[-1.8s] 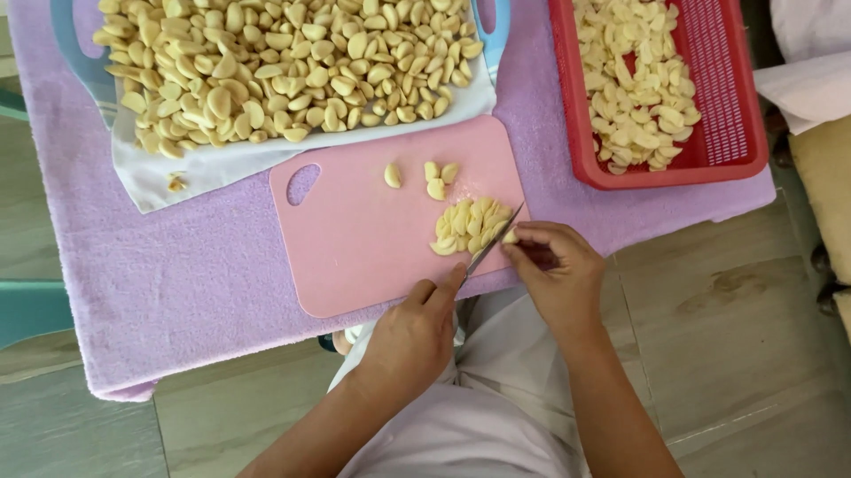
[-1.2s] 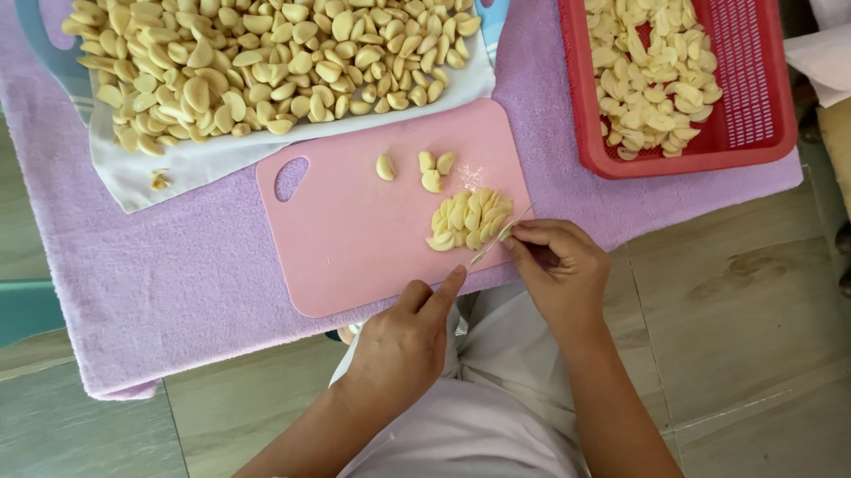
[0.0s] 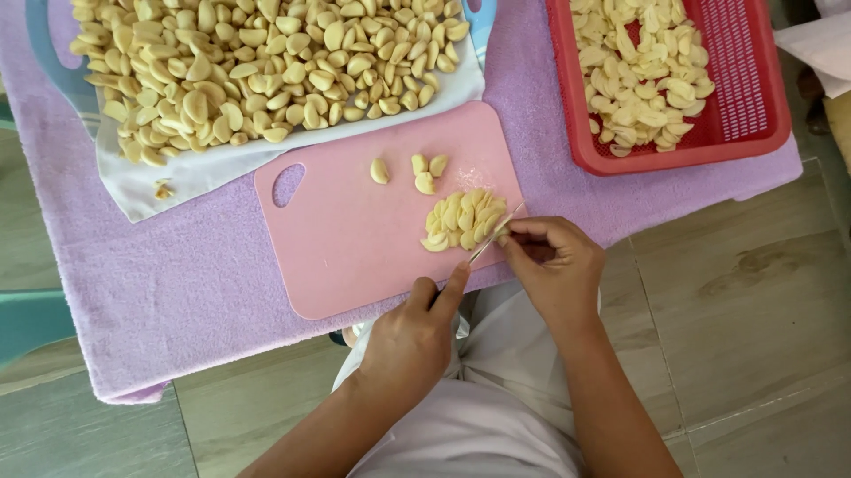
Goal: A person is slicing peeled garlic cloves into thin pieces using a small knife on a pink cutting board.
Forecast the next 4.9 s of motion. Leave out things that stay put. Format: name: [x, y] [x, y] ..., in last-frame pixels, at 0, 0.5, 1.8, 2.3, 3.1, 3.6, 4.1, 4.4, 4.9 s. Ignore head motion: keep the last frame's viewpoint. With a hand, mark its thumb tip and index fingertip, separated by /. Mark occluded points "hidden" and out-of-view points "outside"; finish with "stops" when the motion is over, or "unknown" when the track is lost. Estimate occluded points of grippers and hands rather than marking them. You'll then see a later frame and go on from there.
left hand: [427, 317]/[460, 269] [429, 315]/[453, 266] [422, 321]/[451, 272] [426, 322]/[450, 274] [443, 301]/[469, 256] [430, 324]/[453, 275] [432, 320]/[458, 268] [447, 298]/[471, 251] [425, 323]/[450, 275]

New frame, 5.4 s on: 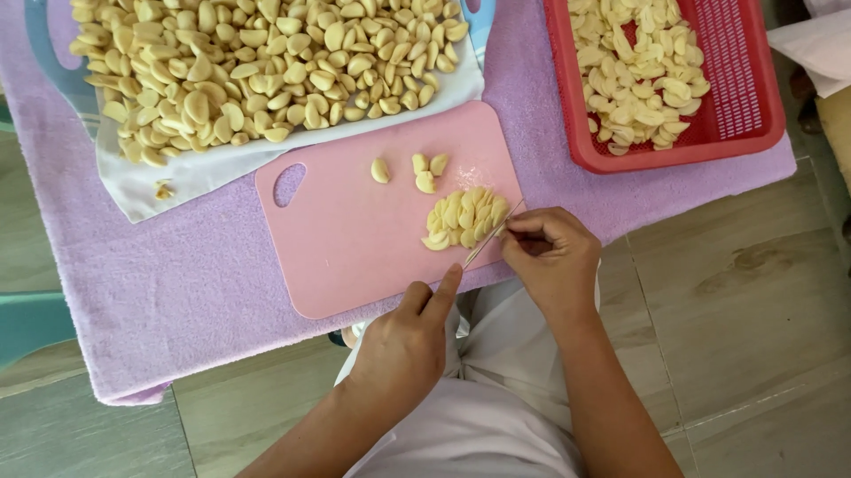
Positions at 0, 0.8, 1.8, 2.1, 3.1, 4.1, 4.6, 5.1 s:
small knife: [487, 240] [501, 223] [488, 240] [491, 236] [485, 245] [488, 239] [484, 245] [476, 252]
left hand: [428, 319]/[452, 270] [451, 294]/[474, 247] [430, 319]/[454, 271] [435, 314]/[459, 264] [428, 324]/[450, 275] [428, 318]/[453, 264] [433, 319]/[456, 263] [425, 318]/[453, 263]
right hand: [507, 234]/[507, 227] [505, 233]/[510, 226] [509, 235]/[508, 229] [508, 234]/[508, 228] [511, 236]/[508, 231] [508, 233]/[509, 225] [503, 224]/[508, 220] [488, 234]/[493, 227]

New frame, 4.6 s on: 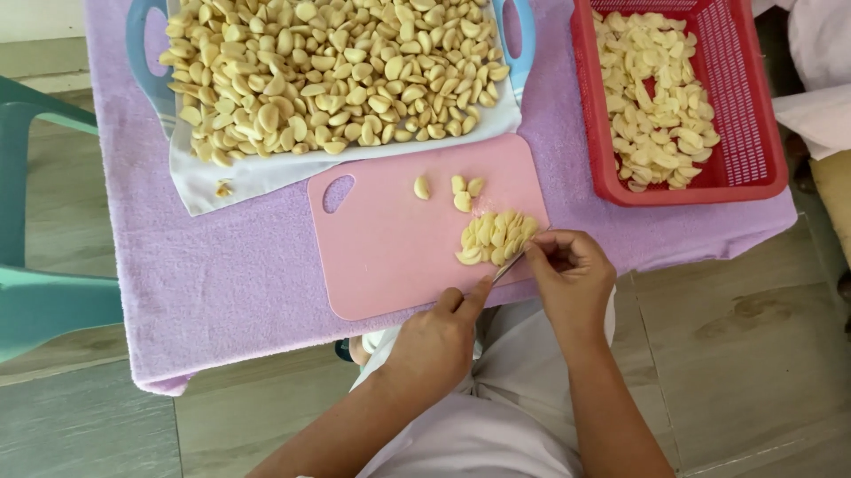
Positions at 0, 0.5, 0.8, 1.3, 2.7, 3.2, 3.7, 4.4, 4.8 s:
peeled garlic clove: [528, 244] [517, 249] [508, 216] hidden hidden hidden hidden hidden hidden
peeled garlic clove: [463, 202] [463, 202] [463, 202] [463, 202] [538, 251] [533, 247] stops
right hand: [531, 243]/[537, 239] [518, 252]/[523, 244] [504, 223]/[512, 209] [433, 158]/[426, 155] [544, 262]/[552, 240] [534, 255]/[544, 241] stops

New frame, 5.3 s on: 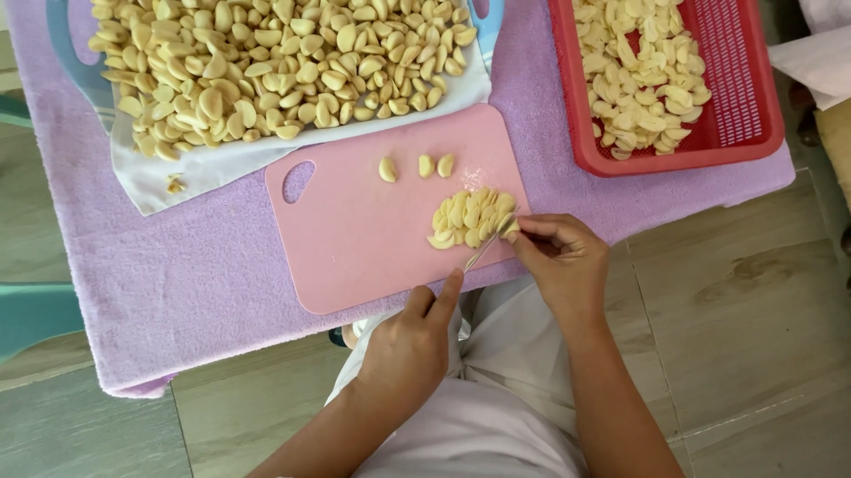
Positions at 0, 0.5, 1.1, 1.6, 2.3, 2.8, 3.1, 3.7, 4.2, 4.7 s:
small knife: [485, 246] [490, 249] [500, 234] [493, 239] [496, 244] [498, 239] [504, 231] [483, 247] [479, 221] [485, 227]
left hand: [427, 324]/[453, 274] [429, 329]/[458, 280] [440, 316]/[471, 260] [431, 326]/[461, 271] [432, 323]/[459, 277] [430, 325]/[463, 273] [441, 315]/[471, 262] [430, 316]/[450, 270] [414, 302]/[441, 255] [429, 299]/[452, 251]

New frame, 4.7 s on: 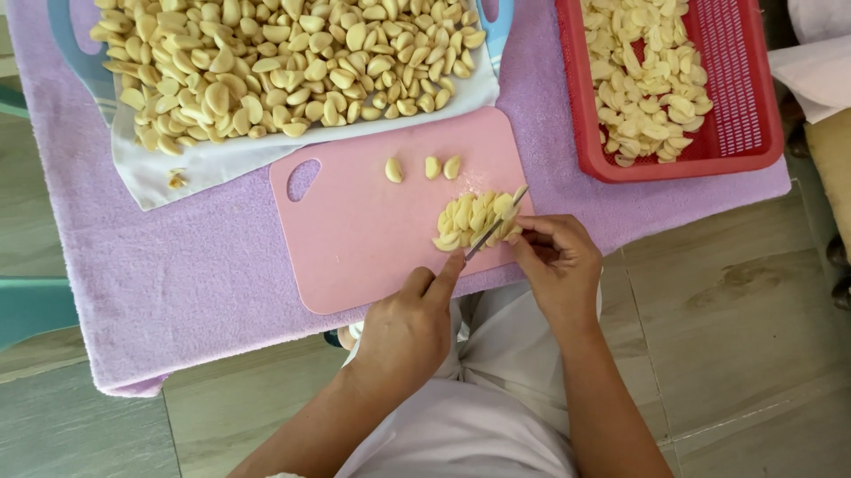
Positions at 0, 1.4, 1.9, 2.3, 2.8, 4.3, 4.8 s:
small knife: [491, 230] [499, 249] [500, 248] [506, 238] [506, 236] [502, 232] [498, 244]
left hand: [433, 300]/[457, 253] [437, 332]/[462, 281] [436, 327]/[469, 277] [443, 311]/[479, 264] [457, 297]/[484, 256] [442, 300]/[470, 256] [439, 319]/[468, 270]

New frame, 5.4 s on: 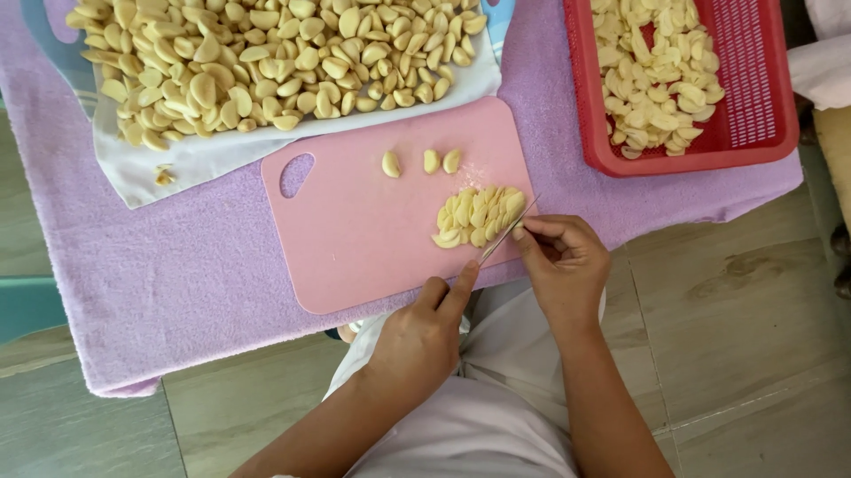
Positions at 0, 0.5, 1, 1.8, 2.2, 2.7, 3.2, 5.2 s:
small knife: [503, 236] [495, 240] [500, 241] [506, 232] [491, 245] [493, 238] [473, 247] hidden
peeled garlic clove: [517, 227] [517, 227] [516, 227] [516, 227] [515, 225] [504, 173] hidden hidden
peeled garlic clove: [451, 161] [451, 161] [451, 161] [451, 161] [451, 161] [451, 161] [451, 161] [5, 390]
left hand: [438, 320]/[469, 265] [434, 319]/[461, 271] [435, 321]/[464, 272] [451, 307]/[479, 256] [440, 318]/[467, 263] [430, 285]/[456, 252] [421, 289]/[440, 251] [457, 241]/[462, 230]
right hand: [518, 229]/[527, 220] [517, 230]/[525, 221] [516, 230]/[525, 222] [519, 229]/[525, 221] [514, 228]/[523, 222] [507, 180]/[522, 160] [387, 37]/outside outside/[62, 408]

